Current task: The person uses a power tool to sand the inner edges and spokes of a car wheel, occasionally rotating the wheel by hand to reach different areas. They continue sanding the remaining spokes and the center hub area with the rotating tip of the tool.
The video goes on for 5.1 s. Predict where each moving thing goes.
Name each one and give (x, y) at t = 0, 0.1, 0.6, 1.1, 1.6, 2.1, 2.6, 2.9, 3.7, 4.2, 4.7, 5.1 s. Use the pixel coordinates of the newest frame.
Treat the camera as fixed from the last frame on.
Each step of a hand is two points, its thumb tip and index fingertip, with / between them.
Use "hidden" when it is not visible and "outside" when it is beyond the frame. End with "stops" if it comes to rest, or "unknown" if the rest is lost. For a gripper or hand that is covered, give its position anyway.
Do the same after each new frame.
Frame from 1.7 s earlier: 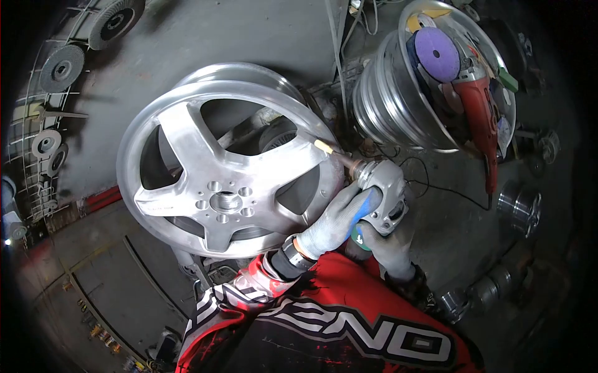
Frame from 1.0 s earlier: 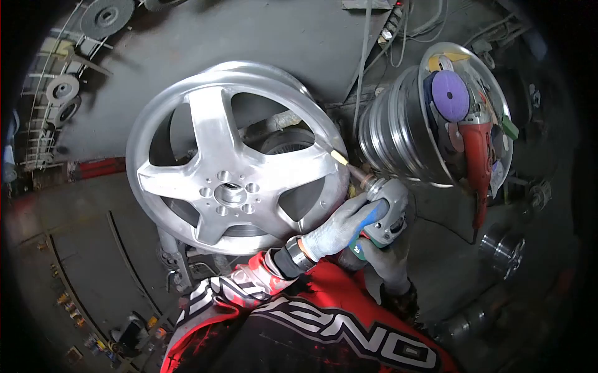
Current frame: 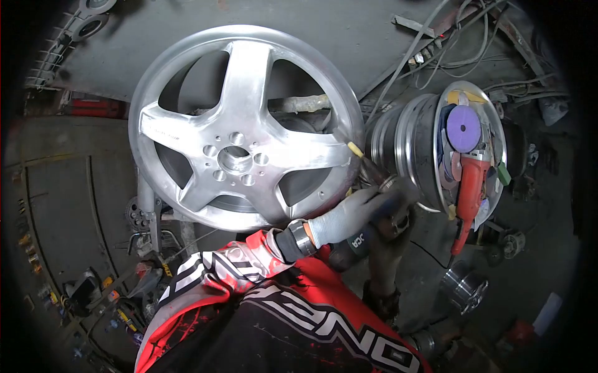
green and gray DCA angle grinder with sanding tip: (381, 216) (381, 218) (382, 224) (381, 221) (378, 230) (369, 234) (365, 237) (362, 234) (362, 229) stops
left hand: (379, 210)/(391, 194) (376, 209)/(389, 191) (381, 210)/(396, 195) (377, 220)/(390, 196) (384, 218)/(397, 201) (375, 223)/(399, 212) (373, 226)/(384, 214) (385, 210)/(389, 206) (394, 204)/(396, 212) (397, 196)/(394, 222) (396, 194)/(394, 217) (393, 197)/(390, 218)
right hand: (363, 228)/(406, 200) (362, 223)/(406, 197) (364, 227)/(411, 205) (366, 225)/(412, 205) (366, 233)/(402, 213) (354, 237)/(371, 224) (367, 239)/(375, 226) (373, 233)/(380, 220) (380, 222)/(389, 211) (390, 221)/(395, 207) (385, 217)/(394, 204) (384, 221)/(392, 209)

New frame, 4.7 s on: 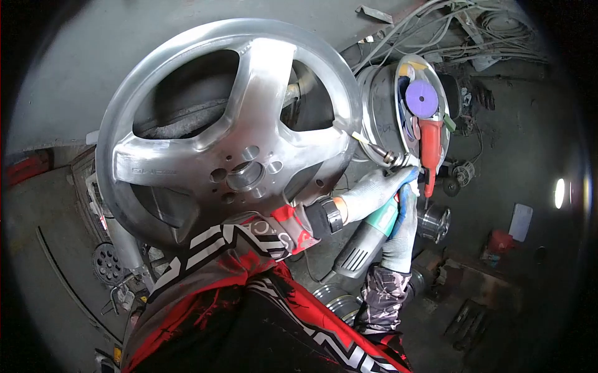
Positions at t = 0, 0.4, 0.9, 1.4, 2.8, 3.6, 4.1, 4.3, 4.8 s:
left hand: (415, 170)/(405, 185) (412, 173)/(401, 186) (412, 172)/(405, 176) (406, 177)/(396, 182) (402, 177)/(401, 180) (397, 179)/(399, 177) (392, 185)/(393, 176) (396, 179)/(399, 174) (395, 192)/(395, 177)
right hand: (407, 188)/(404, 176) (405, 191)/(401, 179) (407, 190)/(401, 178) (395, 199)/(399, 182) (402, 192)/(405, 180) (398, 192)/(405, 178) (392, 196)/(400, 179) (398, 192)/(407, 178) (391, 196)/(402, 178)

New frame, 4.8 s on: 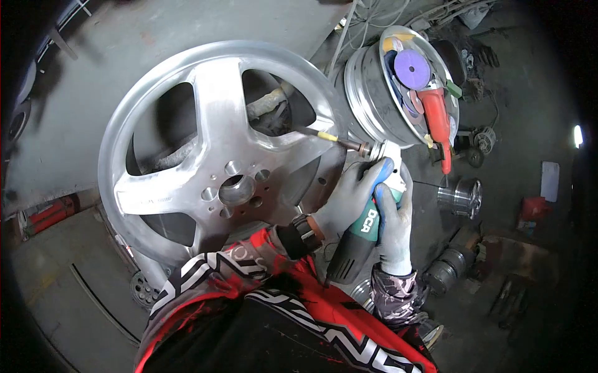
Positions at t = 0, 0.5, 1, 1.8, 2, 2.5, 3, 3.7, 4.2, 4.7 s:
green and gray DCA angle grinder with sanding tip: (379, 194) (374, 195) (384, 189) (382, 189) (369, 197) (387, 186) (387, 192) (370, 205) (377, 198) (359, 206)
left hand: (385, 181)/(386, 163) (376, 169)/(383, 164) (383, 159)/(392, 166) (377, 160)/(390, 167) (365, 167)/(381, 173) (385, 158)/(395, 165) (385, 159)/(397, 169) (366, 178)/(375, 184) (387, 173)/(380, 177) (373, 188)/(360, 187)
right hand: (382, 186)/(396, 162) (374, 189)/(396, 165) (383, 182)/(404, 161) (382, 186)/(404, 162) (369, 196)/(394, 167) (391, 181)/(411, 159) (395, 185)/(405, 161) (375, 202)/(390, 175) (392, 191)/(395, 176) (363, 202)/(367, 187)

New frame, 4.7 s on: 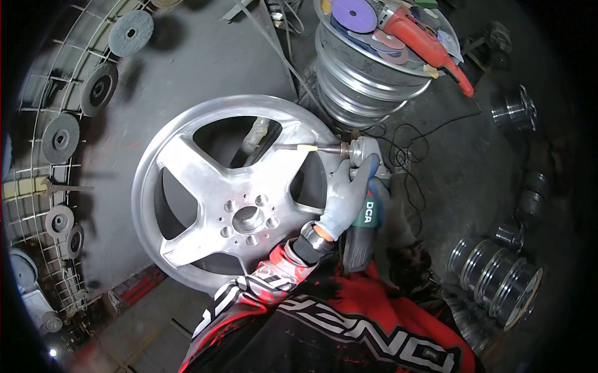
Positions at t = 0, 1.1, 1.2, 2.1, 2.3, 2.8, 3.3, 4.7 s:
green and gray DCA angle grinder with sanding tip: (370, 186) (360, 196) (356, 198) (368, 189) (362, 193) (377, 175) (365, 182) (352, 183)
left hand: (370, 162)/(364, 165) (367, 176)/(354, 172) (360, 175)/(349, 172) (367, 175)/(365, 163) (356, 170)/(356, 167) (370, 142)/(381, 139) (356, 160)/(366, 147) (340, 165)/(360, 155)
right hand: (372, 181)/(376, 160) (363, 193)/(360, 178) (359, 194)/(355, 179) (370, 183)/(378, 157) (361, 192)/(373, 154) (377, 167)/(388, 140) (357, 185)/(379, 141) (339, 195)/(367, 140)

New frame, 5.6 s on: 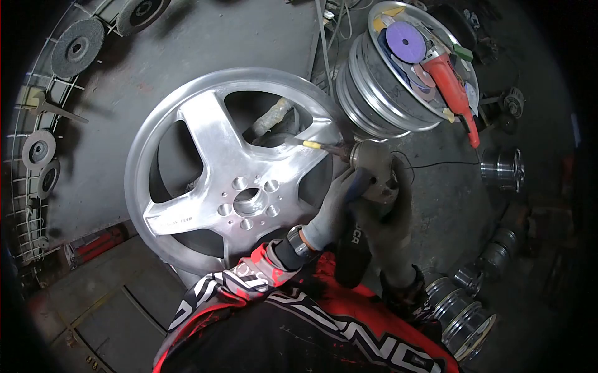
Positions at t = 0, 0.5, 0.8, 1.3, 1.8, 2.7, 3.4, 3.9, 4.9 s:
green and gray DCA angle grinder with sanding tip: (368, 192) (372, 190) (363, 195) (381, 180) (366, 192) (371, 190) (393, 173) (371, 190) (386, 192)
left hand: (359, 173)/(378, 170) (364, 173)/(378, 173) (350, 180)/(367, 179) (369, 161)/(387, 162) (356, 182)/(368, 179) (360, 174)/(376, 167) (384, 142)/(400, 146) (364, 175)/(372, 168) (385, 167)/(391, 165)
right hand: (358, 203)/(393, 159) (359, 199)/(399, 156) (349, 211)/(389, 163) (368, 188)/(407, 149) (354, 207)/(393, 162) (357, 205)/(398, 157) (386, 171)/(415, 139) (367, 194)/(394, 154) (388, 192)/(403, 157)

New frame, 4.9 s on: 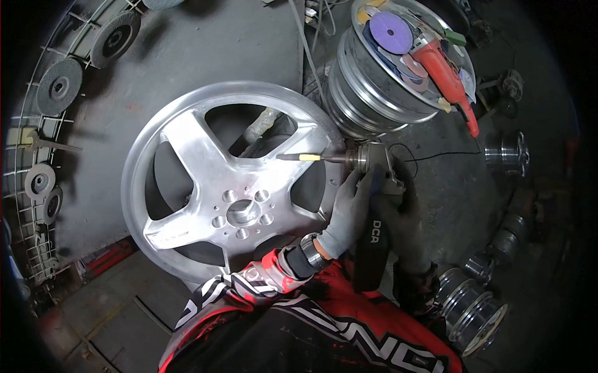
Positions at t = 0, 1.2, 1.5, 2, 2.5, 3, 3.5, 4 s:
green and gray DCA angle grinder with sanding tip: (376, 196) (374, 202) (367, 220) (366, 220) (374, 211) (377, 178) (388, 177) (378, 173)
left hand: (372, 170)/(380, 167) (376, 192)/(384, 177) (370, 212)/(383, 196) (371, 209)/(375, 198) (375, 205)/(387, 185) (369, 182)/(370, 154) (386, 177)/(387, 161) (373, 182)/(374, 155)
right hand: (376, 197)/(393, 157) (360, 209)/(375, 189) (344, 227)/(369, 206) (338, 231)/(369, 207) (369, 216)/(379, 199) (365, 187)/(398, 140) (376, 187)/(406, 142) (379, 186)/(398, 135)

